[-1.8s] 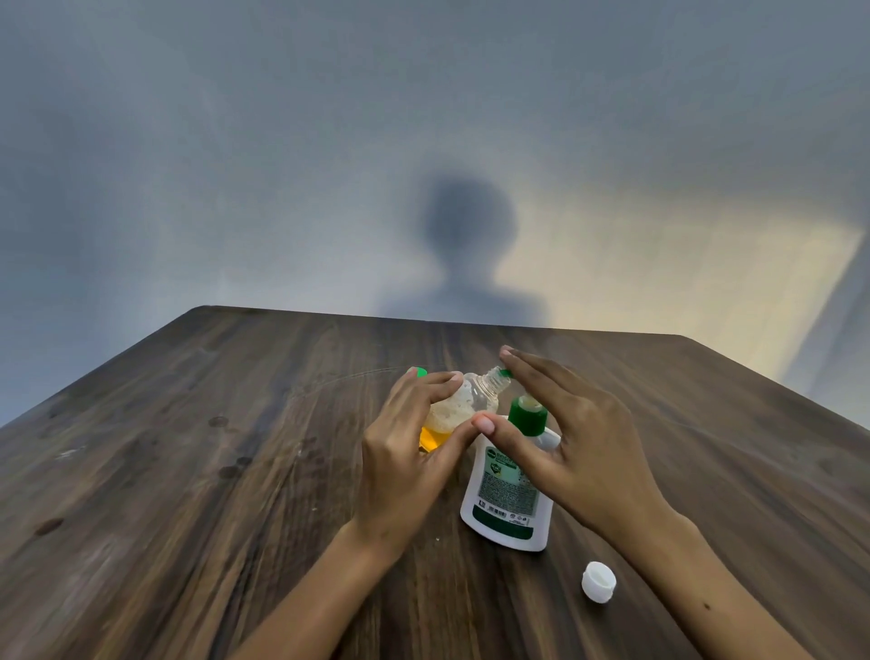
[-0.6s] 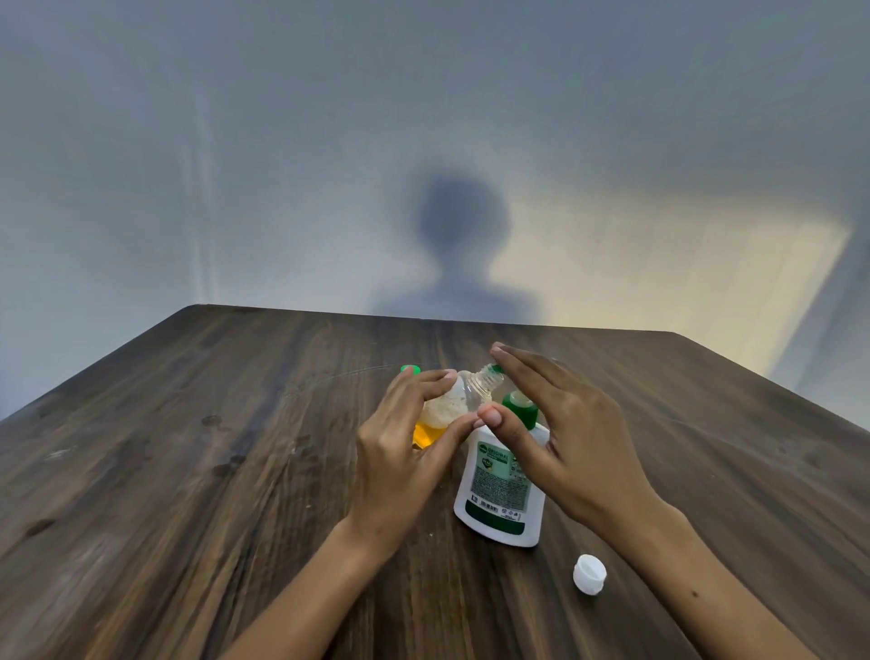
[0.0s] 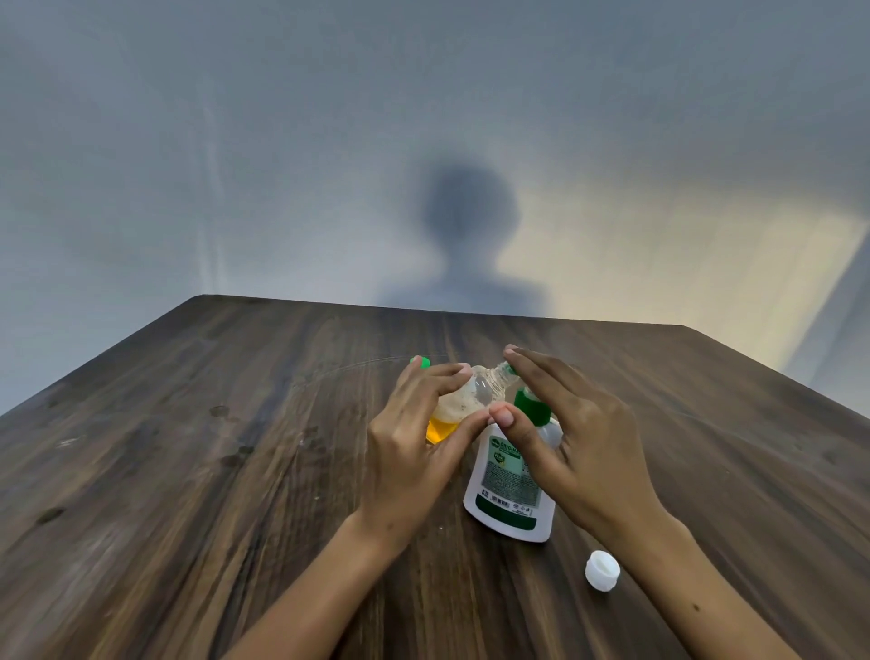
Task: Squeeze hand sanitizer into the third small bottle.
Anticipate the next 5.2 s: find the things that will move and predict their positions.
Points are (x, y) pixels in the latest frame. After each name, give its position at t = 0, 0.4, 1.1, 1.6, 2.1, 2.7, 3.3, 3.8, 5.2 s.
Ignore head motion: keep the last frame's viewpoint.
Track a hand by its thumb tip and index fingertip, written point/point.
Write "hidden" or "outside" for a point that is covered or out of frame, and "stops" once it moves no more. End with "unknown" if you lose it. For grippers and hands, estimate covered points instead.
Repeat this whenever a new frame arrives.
right hand: (498, 396)/(502, 353) (500, 391)/(500, 349) (499, 389)/(500, 342) (502, 396)/(500, 351) (507, 392)/(500, 350) (517, 377)/(503, 337) (503, 387)/(501, 349) (494, 401)/(504, 351) (496, 398)/(502, 343)

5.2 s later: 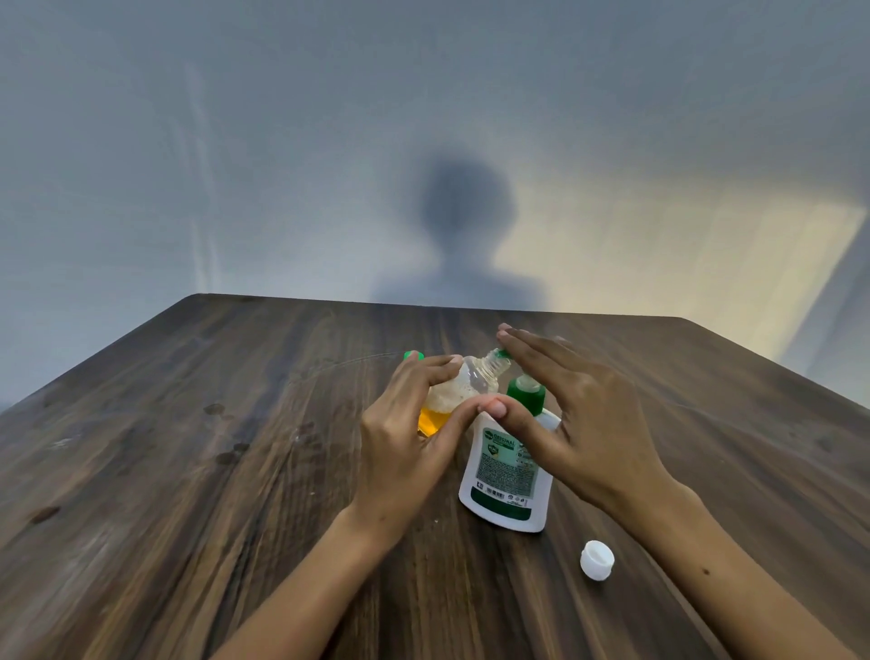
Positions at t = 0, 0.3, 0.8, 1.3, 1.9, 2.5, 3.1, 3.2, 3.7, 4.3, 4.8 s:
right hand: (488, 388)/(495, 334) (489, 390)/(498, 339) (495, 378)/(497, 331) (493, 380)/(495, 337) (486, 387)/(495, 344) (497, 371)/(496, 335) (501, 375)/(495, 348) (506, 375)/(495, 344) (512, 364)/(497, 333) (507, 364)/(496, 339) (498, 372)/(494, 344)

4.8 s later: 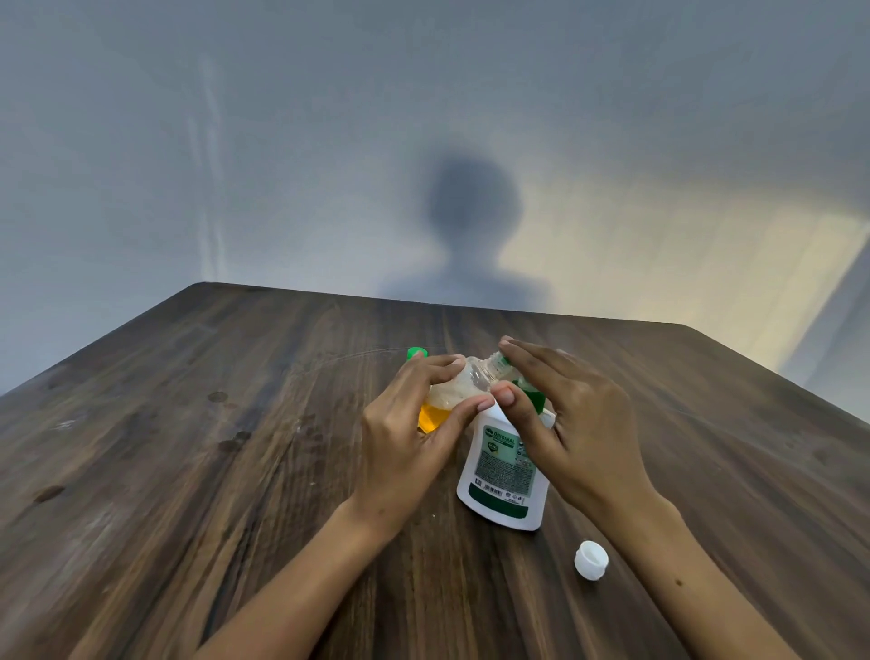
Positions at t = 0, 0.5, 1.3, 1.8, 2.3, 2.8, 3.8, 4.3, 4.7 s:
right hand: (502, 372)/(498, 343) (497, 379)/(498, 345) (495, 380)/(497, 341) (495, 380)/(500, 334) (489, 378)/(496, 338) (479, 389)/(496, 344) (488, 391)/(500, 339) stops

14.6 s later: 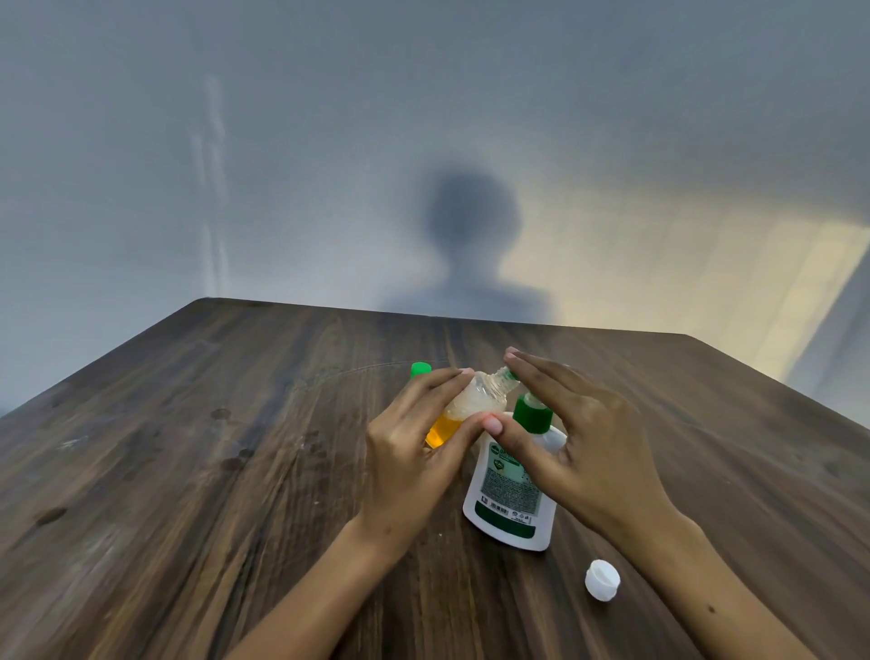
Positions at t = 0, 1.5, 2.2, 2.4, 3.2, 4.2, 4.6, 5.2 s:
right hand: (490, 407)/(502, 356) (522, 390)/(506, 348) (514, 391)/(504, 349) (509, 392)/(504, 353) (508, 395)/(505, 349) (504, 402)/(504, 356) (508, 401)/(503, 357) (517, 385)/(506, 347)

